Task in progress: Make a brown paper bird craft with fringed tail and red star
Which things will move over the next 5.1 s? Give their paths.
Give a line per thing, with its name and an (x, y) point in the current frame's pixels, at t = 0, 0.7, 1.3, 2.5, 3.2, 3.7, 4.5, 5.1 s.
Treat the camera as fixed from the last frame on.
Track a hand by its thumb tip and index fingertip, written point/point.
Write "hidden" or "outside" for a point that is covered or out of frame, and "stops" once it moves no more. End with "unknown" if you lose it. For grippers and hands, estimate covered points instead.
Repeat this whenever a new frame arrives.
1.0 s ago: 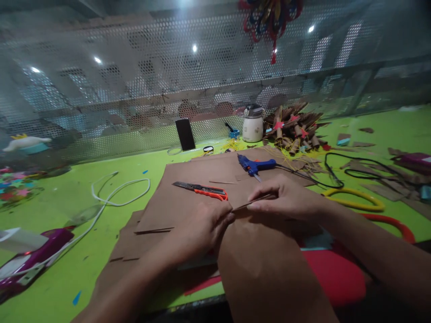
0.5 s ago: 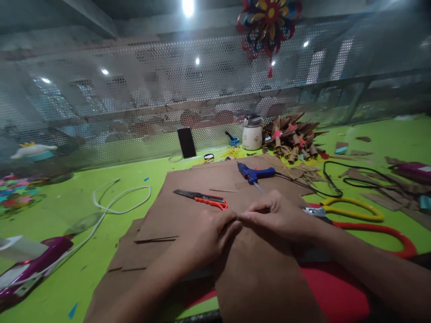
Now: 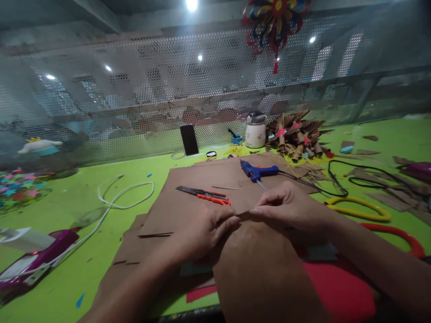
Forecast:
long brown paper sheet: (263, 272) (265, 265) (258, 266) (236, 266) (242, 285) (249, 288) (252, 294) (256, 281)
left hand: (239, 221)/(231, 235) (228, 209)/(222, 225) (225, 207)/(217, 219) (212, 185)/(217, 190) (224, 209)/(221, 214) (225, 212)/(223, 216) (233, 218)/(231, 224) (228, 212)/(229, 218)
right hand: (254, 214)/(259, 223) (256, 197)/(259, 206) (259, 191)/(265, 205) (248, 217)/(239, 220) (245, 209)/(244, 214) (244, 205)/(253, 215) (239, 208)/(245, 216) (246, 210)/(237, 193)

